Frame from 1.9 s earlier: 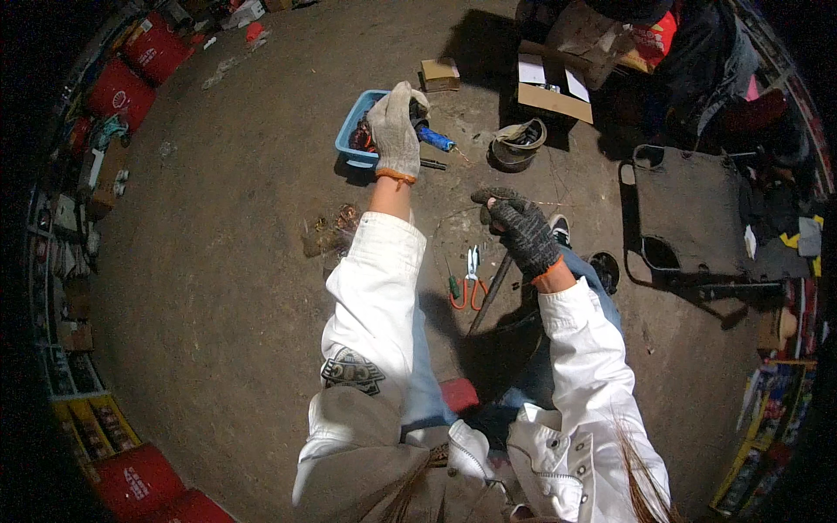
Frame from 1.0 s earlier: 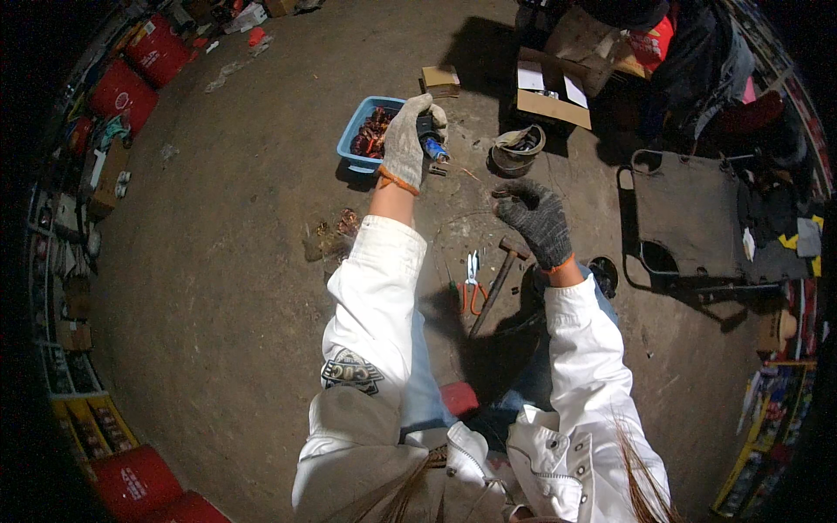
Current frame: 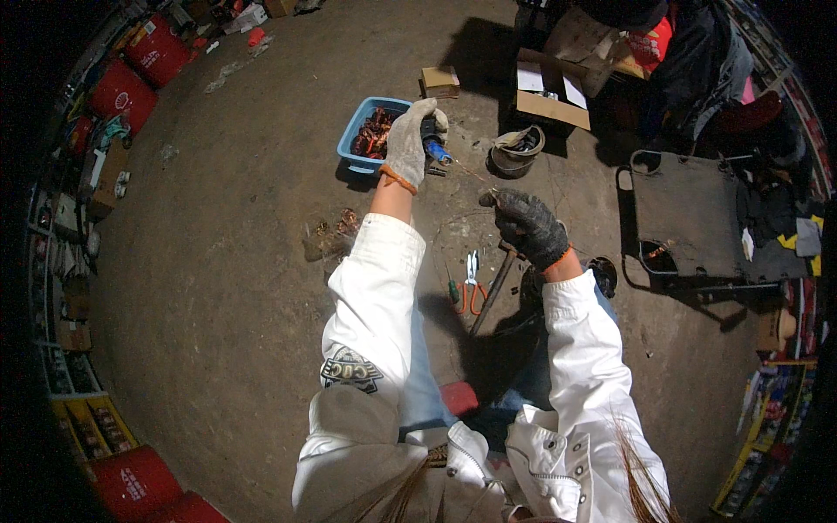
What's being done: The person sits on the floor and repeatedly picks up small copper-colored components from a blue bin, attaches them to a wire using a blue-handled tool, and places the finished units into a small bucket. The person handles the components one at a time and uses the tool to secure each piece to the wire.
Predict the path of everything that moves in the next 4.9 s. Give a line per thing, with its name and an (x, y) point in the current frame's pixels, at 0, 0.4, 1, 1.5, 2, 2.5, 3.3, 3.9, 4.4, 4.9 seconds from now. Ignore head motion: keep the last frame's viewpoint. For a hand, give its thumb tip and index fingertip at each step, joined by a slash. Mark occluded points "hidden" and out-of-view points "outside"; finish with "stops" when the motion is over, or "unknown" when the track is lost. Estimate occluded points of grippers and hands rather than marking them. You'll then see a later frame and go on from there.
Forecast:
blue and black cylindrical tool: (432, 144) (429, 143) (428, 142) (426, 143) (400, 133) (370, 130) (469, 167) (471, 172) (424, 170) (387, 167)
thin copper wire: (481, 183) (480, 189) (480, 169) (486, 156) hidden hidden hidden hidden hidden hidden
left hand: (428, 102)/(435, 116) (426, 100)/(433, 115) (422, 100)/(428, 114) (408, 108)/(420, 121) (373, 108)/(390, 116) (342, 113)/(360, 120) (472, 114)/(480, 142) (483, 126)/(466, 141) (422, 129)/(427, 145) (380, 129)/(387, 147)
right hand: (498, 225)/(485, 202) (494, 224)/(480, 213) (520, 193)/(520, 163) (526, 192)/(538, 150) (591, 208)/(557, 221) (469, 292)/(464, 281) (480, 204)/(468, 192) (490, 210)/(486, 204) (481, 231)/(479, 218) (494, 262)/(492, 250)

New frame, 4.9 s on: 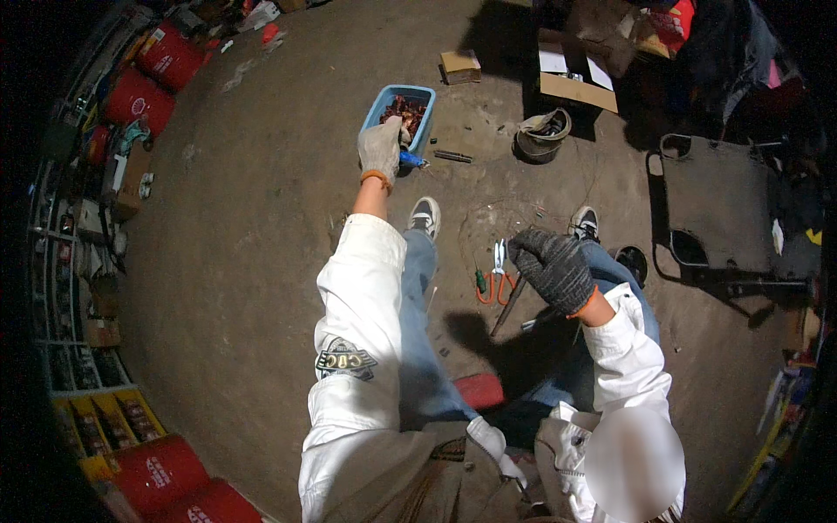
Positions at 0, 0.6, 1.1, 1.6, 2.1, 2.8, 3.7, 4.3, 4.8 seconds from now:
blue and black cylindrical tool: (407, 157) (371, 139) (420, 145) (421, 142) (421, 137) (429, 151) (506, 128) (469, 131) (484, 133)
thin copper wire: hidden hidden hidden hidden hidden hidden (662, 194) (541, 174) (527, 157)
left hand: (397, 119)/(406, 137) (343, 104)/(356, 114) (407, 93)/(416, 113) (402, 91)/(410, 112) (399, 88)/(409, 112) (413, 105)/(404, 125) (480, 80)/(483, 104) (450, 84)/(453, 111) (453, 84)/(458, 112)
right hand: (517, 256)/(515, 242) (504, 271)/(508, 245) (518, 221)/(509, 203) (513, 226)/(501, 211) (498, 244)/(481, 220) (621, 215)/(584, 185) (798, 284)/(793, 268) (690, 300)/(698, 290) (666, 206)/(669, 190)

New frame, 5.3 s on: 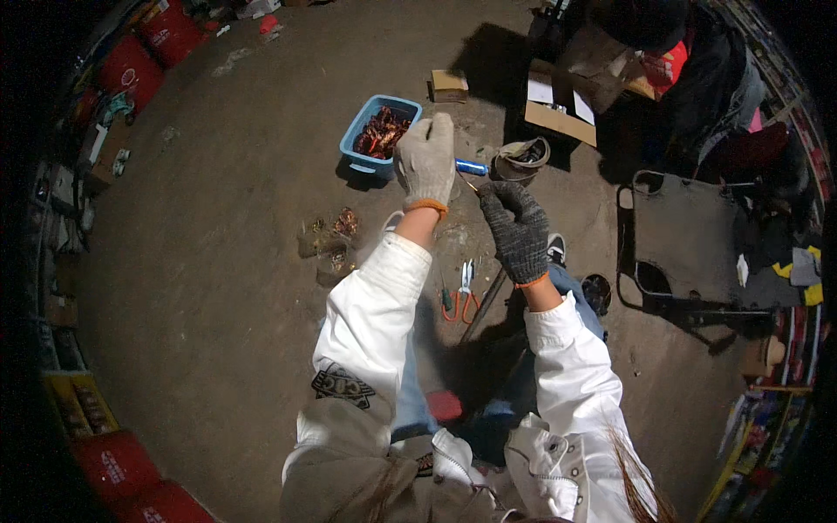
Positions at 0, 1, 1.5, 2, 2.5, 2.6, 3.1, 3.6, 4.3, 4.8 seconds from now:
blue and black cylindrical tool: (463, 166) (467, 168) (435, 172) (413, 157) (436, 179) (427, 174) (392, 158) (398, 153) (482, 192) (451, 178)
thin copper wire: (471, 184) (503, 172) hidden hidden hidden hidden hidden hidden hidden (501, 212)
left hand: (441, 117)/(439, 144) (452, 117)/(463, 141) (426, 129)/(428, 140) (409, 130)/(412, 139) (444, 141)/(435, 162) (435, 132)/(436, 155) (380, 133)/(384, 142) (384, 110)/(390, 132) (501, 142)/(476, 155) (461, 139)/(457, 155)
right hand: (484, 201)/(487, 190) (532, 192)/(512, 181) (477, 236)/(469, 225) (517, 245)/(511, 231) (576, 211)/(568, 216) (577, 212)/(573, 221) (526, 276)/(522, 259) (545, 247)/(536, 228) (503, 234)/(490, 220) (514, 242)/(506, 226)

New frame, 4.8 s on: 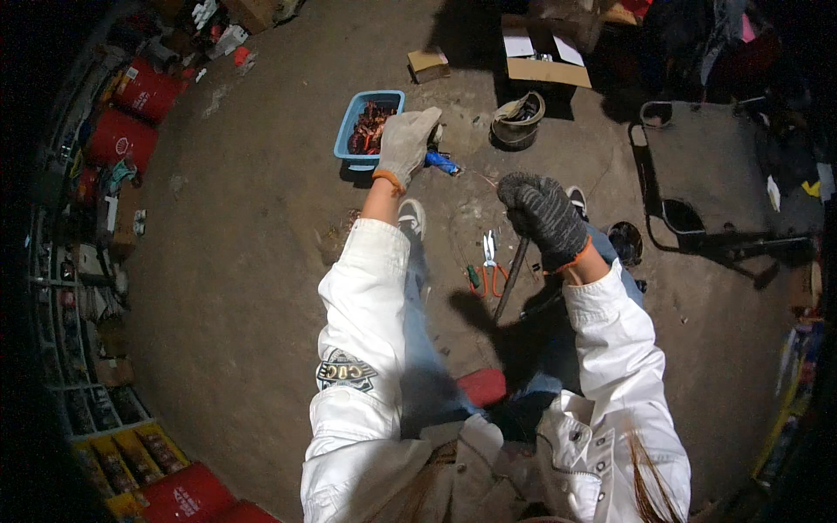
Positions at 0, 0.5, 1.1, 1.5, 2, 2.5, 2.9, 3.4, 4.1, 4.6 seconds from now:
blue and black cylindrical tool: (434, 158) (382, 162) (379, 160) (424, 152) (432, 151) (455, 141) (450, 141) (453, 139) (458, 145) (460, 158)
thin copper wire: (490, 180) (478, 186) (466, 193) (467, 186) (466, 178) (481, 183) hidden hidden hidden (502, 149)
left hand: (433, 117)/(435, 133) (374, 123)/(379, 137) (362, 118)/(361, 144) (410, 100)/(405, 126) (415, 104)/(409, 124) (429, 92)/(433, 122) (428, 94)/(437, 120) (429, 94)/(433, 120) (434, 96)/(440, 124) (452, 104)/(451, 128)
right hand: (511, 208)/(499, 194) (533, 228)/(524, 221) (564, 206)/(554, 183) (543, 180)/(526, 164) (544, 157)/(537, 139) (483, 172)/(481, 162) (487, 174)/(476, 169) (488, 177)/(498, 170) (469, 189)/(466, 179) (524, 151)/(510, 151)

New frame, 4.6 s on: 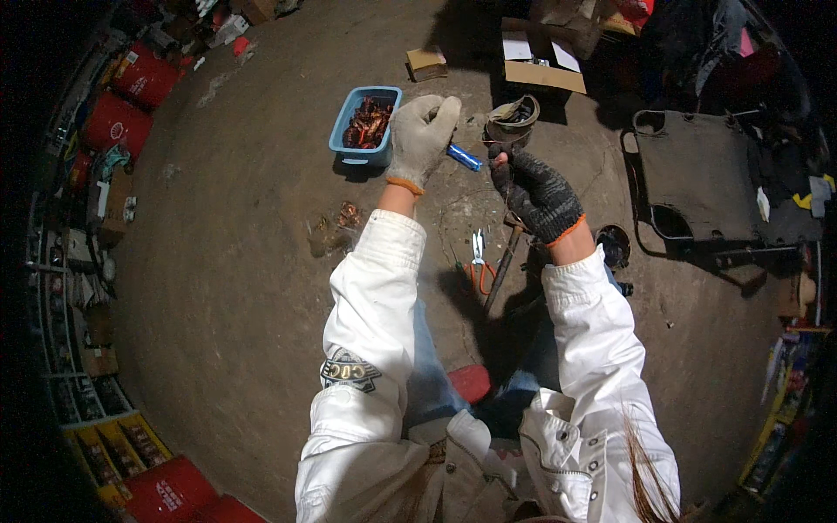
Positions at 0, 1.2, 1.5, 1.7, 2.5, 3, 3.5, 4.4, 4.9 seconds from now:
blue and black cylindrical tool: (456, 153) (435, 148) (412, 143) (403, 143) (392, 144) (398, 179) (399, 165) (381, 145) (416, 146)
thin copper wire: (497, 146) (490, 179) (485, 178) (482, 177) (469, 175) hidden hidden (433, 179) (450, 181)
left hand: (451, 100)/(449, 123) (426, 95)/(431, 116) (394, 109)/(397, 117) (388, 113)/(390, 122) (388, 98)/(395, 117) (399, 133)/(383, 152) (391, 124)/(395, 145) (357, 111)/(366, 131) (394, 100)/(395, 130)
right hand: (518, 149)/(505, 149) (506, 183)/(503, 169) (462, 222)/(456, 207) (450, 238)/(443, 223) (508, 182)/(507, 175) (492, 211)/(484, 193) (453, 256)/(445, 238) (486, 221)/(484, 191) (477, 205)/(476, 189)

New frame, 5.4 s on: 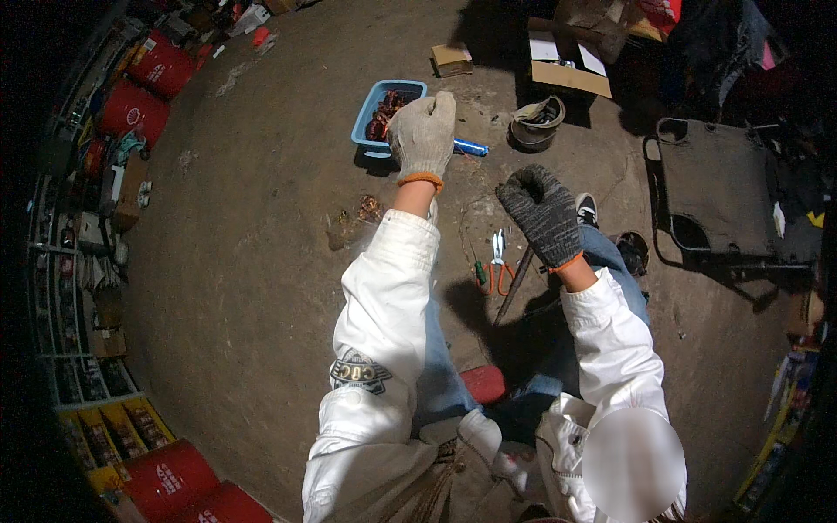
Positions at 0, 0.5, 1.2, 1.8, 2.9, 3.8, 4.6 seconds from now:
blue and black cylindrical tool: (463, 145) (466, 147) (474, 150) (469, 164) (450, 160) (398, 129) (468, 163)
thin copper wire: (493, 184) (505, 187) hidden hidden (464, 204) (423, 164) (468, 259)
left hand: (445, 96)/(442, 124) (449, 98)/(439, 128) (458, 105)/(457, 130) (474, 111)/(466, 139) (453, 105)/(455, 129) (375, 86)/(394, 112) (463, 103)/(470, 132)
right hand: (502, 194)/(511, 183) (507, 193)/(515, 179) (480, 199)/(499, 170) (500, 202)/(486, 194) (530, 200)/(525, 180) (494, 218)/(480, 196) (470, 205)/(457, 202)

